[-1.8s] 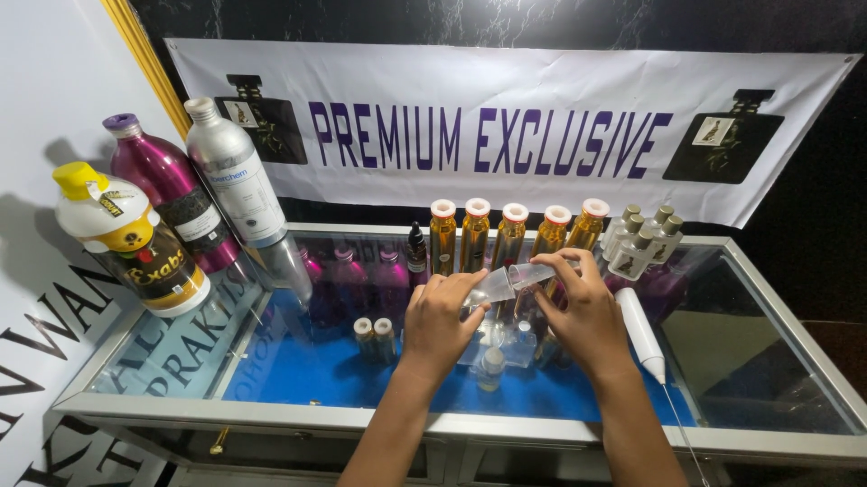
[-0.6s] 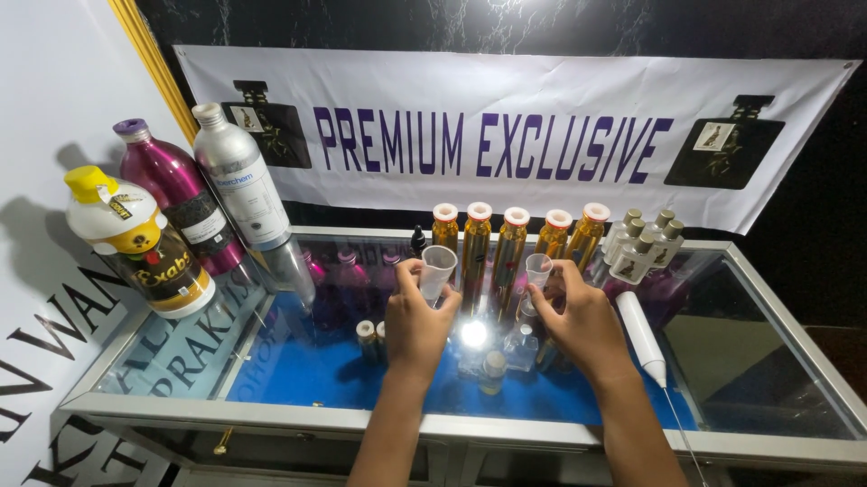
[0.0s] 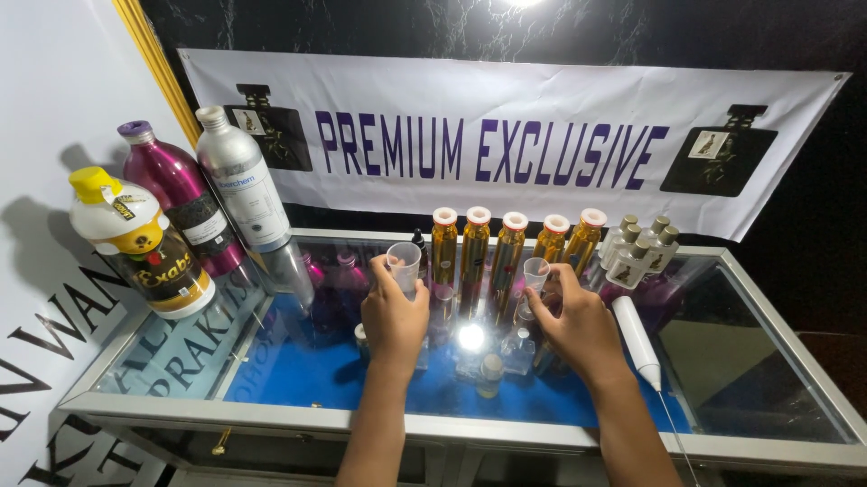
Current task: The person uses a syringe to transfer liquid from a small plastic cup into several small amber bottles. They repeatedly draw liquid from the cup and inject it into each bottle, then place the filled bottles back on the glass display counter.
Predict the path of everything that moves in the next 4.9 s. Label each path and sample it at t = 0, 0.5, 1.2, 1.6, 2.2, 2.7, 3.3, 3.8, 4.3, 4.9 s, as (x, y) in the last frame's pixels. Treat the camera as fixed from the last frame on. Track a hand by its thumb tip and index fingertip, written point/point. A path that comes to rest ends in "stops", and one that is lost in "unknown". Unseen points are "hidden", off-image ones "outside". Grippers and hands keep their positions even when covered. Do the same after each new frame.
small clear plastic measuring cup: (535, 279) (534, 280) (492, 298) (437, 306) (386, 303) (389, 301) stops
tall amber-gold bottle: (583, 242) (583, 242) (583, 242) (583, 242) (583, 242) (583, 242) (583, 242) (582, 242) (584, 273) (511, 307)
white and red bottle cap: (593, 216) (593, 216) (593, 216) (593, 216) (593, 216) (593, 216) (593, 216) (592, 215) (598, 245) (523, 277)
left hand: (418, 288)/(395, 264) (421, 275)/(371, 244) (506, 305)/(488, 292) (446, 309)/(434, 302) (398, 305)/(380, 300) (404, 303)/(372, 286) (501, 333)/(499, 323) (503, 332)/(501, 321) (504, 333)/(500, 322) (527, 339)/(509, 316)
right hand: (529, 296)/(540, 278) (525, 298)/(537, 280) (498, 322)/(498, 298) (513, 316)/(509, 308) (515, 315)/(512, 310) (527, 303)/(529, 303) (546, 294)/(550, 300) (576, 264)/(597, 215) (580, 249)/(593, 249) (504, 291)/(527, 259)

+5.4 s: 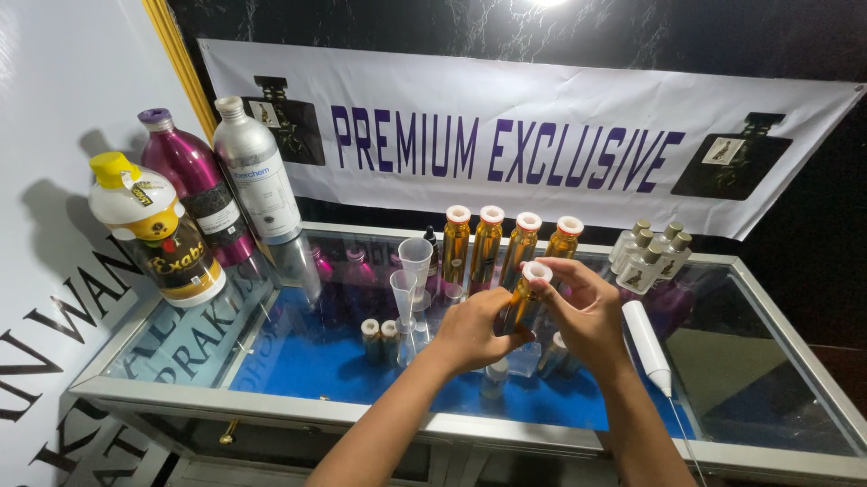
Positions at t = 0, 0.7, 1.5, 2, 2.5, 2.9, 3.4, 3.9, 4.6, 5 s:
tall amber-gold bottle: (523, 302) (526, 301) (525, 303) (527, 301) (529, 302) (530, 302) (529, 300) (514, 301) (516, 318) (515, 317)
white and red bottle cap: (536, 272) (538, 272) (548, 261) (560, 308) stops
clear syringe with needle: hidden hidden hidden hidden hidden (603, 297) (600, 286) (654, 288) (671, 277) (639, 277)
left hand: (532, 335)/(515, 320) (530, 337)/(517, 320) (533, 339)/(517, 321) (534, 341)/(517, 323) (536, 341)/(517, 324) (534, 342)/(518, 323) (536, 332)/(529, 278) (511, 331)/(521, 295) (530, 335)/(529, 306) (532, 335)/(526, 303)
right hand: (524, 282)/(531, 260) (571, 280)/(543, 258) (546, 277)/(558, 269) (542, 307)/(564, 309) (545, 319)/(565, 312) (591, 301)/(606, 283) (585, 288)/(589, 277) (694, 275)/(678, 263) (709, 275)/(715, 256) (677, 268)/(669, 268)

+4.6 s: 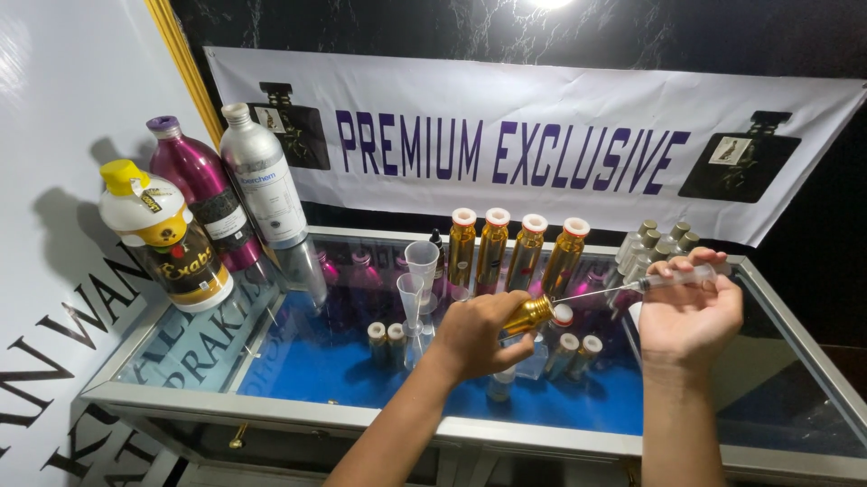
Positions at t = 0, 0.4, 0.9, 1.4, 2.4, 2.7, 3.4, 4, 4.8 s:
clear syringe with needle: (673, 277) (641, 278) (605, 286) (605, 290) (606, 289) (609, 289) (604, 284) (601, 288) (603, 296)
right hand: (712, 275)/(718, 256) (679, 268)/(671, 269) (650, 265)/(634, 262) (661, 267)/(644, 254) (667, 266)/(643, 257) (676, 267)/(651, 256) (641, 275)/(632, 268) (652, 267)/(633, 265) (670, 268)/(645, 262)

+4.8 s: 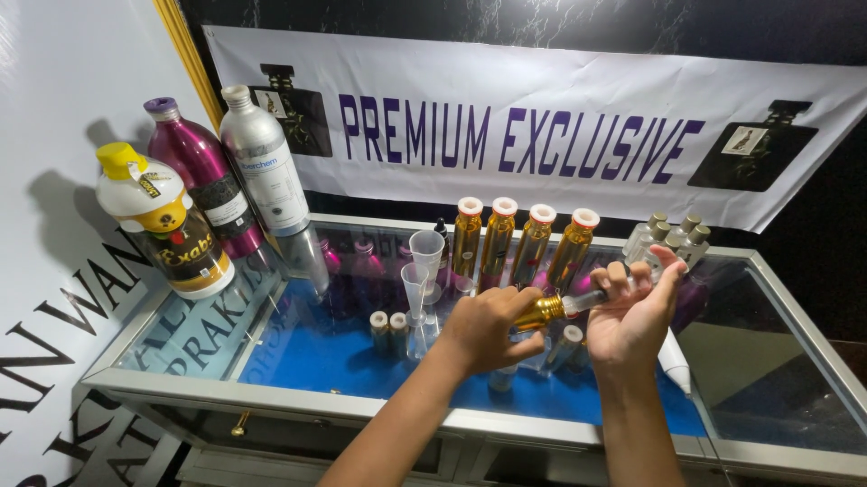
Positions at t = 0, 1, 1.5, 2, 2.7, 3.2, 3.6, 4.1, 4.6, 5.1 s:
small clear plastic measuring cup: (416, 291) (416, 291) (416, 291) (416, 291) (416, 291) (416, 291) (414, 286) (411, 280) (467, 293) (501, 303)
tall amber-gold bottle: (528, 317) (526, 301) (514, 290) (514, 290) (518, 281) (530, 274) stops
clear syringe with needle: (612, 289) (672, 279) (677, 269) (608, 293) (597, 297) (594, 296) (592, 300) (587, 306) (629, 270) (658, 299)
left hand: (546, 334)/(540, 300) (537, 318)/(530, 289) (532, 303)/(516, 269) (519, 326)/(510, 272) (526, 326)/(498, 308) (520, 314)/(510, 285) (458, 287)/(456, 273) (418, 286)/(405, 254) (478, 293)/(478, 280) (513, 316)/(499, 283)
right hand: (683, 262)/(657, 255) (690, 282)/(728, 250) (674, 259)/(685, 240) (599, 305)/(608, 291) (583, 305)/(601, 283) (584, 297)/(594, 284) (584, 304)/(596, 287) (572, 311)/(589, 303) (628, 268)/(624, 267) (686, 280)/(675, 278)

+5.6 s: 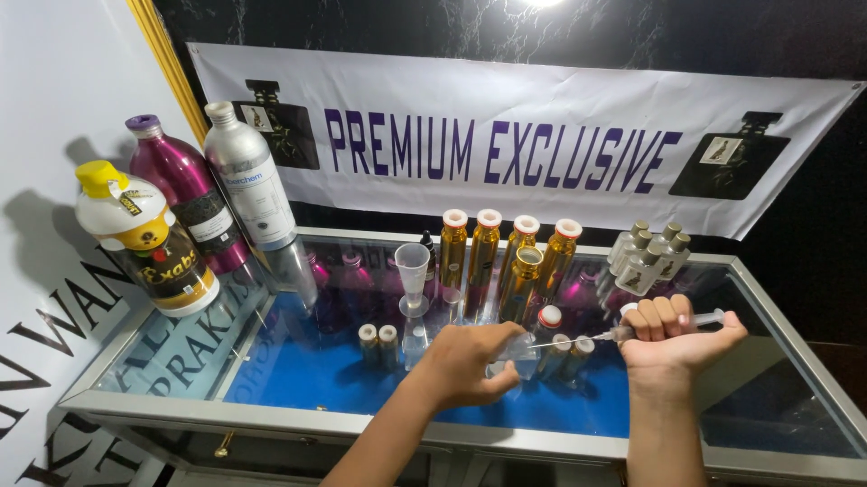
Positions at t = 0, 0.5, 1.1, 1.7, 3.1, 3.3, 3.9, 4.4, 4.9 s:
small clear plastic measuring cup: (515, 353) (526, 343) (536, 329) (531, 335) (516, 329) stops
clear syringe with needle: (660, 326) (648, 329) (637, 309) (620, 303) (617, 310) stops
left hand: (512, 368)/(520, 340) (528, 364)/(523, 338) (524, 333)/(526, 328) (511, 332)/(502, 356) stops
right hand: (731, 314)/(686, 330) (714, 313)/(671, 330) (705, 283)/(657, 305) (675, 271)/(641, 298) (671, 282)/(641, 305) (672, 283)/(644, 305) (665, 286)/(643, 296) (659, 287)/(643, 289) (656, 288)/(643, 286)

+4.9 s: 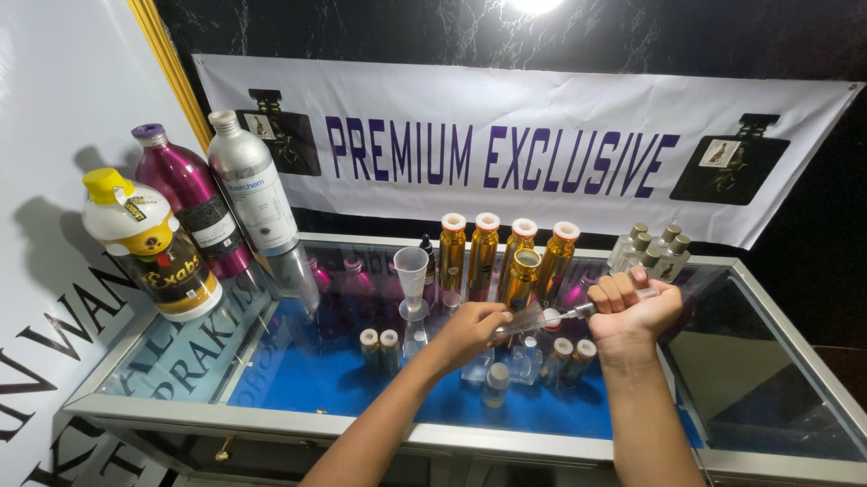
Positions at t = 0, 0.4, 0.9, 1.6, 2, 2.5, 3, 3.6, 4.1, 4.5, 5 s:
small clear plastic measuring cup: (520, 322) (520, 322) (521, 323) (507, 310) (487, 309) (469, 313) (413, 309) stops
tall amber-gold bottle: (520, 283) (520, 283) (520, 283) (520, 283) (520, 283) (520, 283) (520, 283) (520, 283) (520, 283) (519, 288) (511, 311)
clear syringe with needle: (616, 302) (616, 301) (617, 301) (647, 297) (629, 293) (617, 294) (618, 294) (618, 288) (614, 288) (612, 282) (647, 290)
left hand: (510, 319)/(504, 341) (509, 320)/(505, 341) (509, 320)/(506, 340) (502, 325)/(512, 317) (489, 332)/(486, 309) (476, 325)/(468, 316) (424, 317)/(409, 313) (449, 332)/(442, 316) (507, 334)/(491, 290) (533, 308)/(517, 291) (512, 344)/(504, 323)
right hand: (653, 279)/(640, 278) (649, 280)/(640, 278) (647, 281)/(639, 276) (688, 294)/(675, 294) (653, 266)/(658, 263) (632, 261)/(628, 253) (636, 259)/(624, 254) (643, 272)/(622, 255) (640, 264)/(622, 259) (633, 262)/(624, 259) (686, 275)/(677, 277)

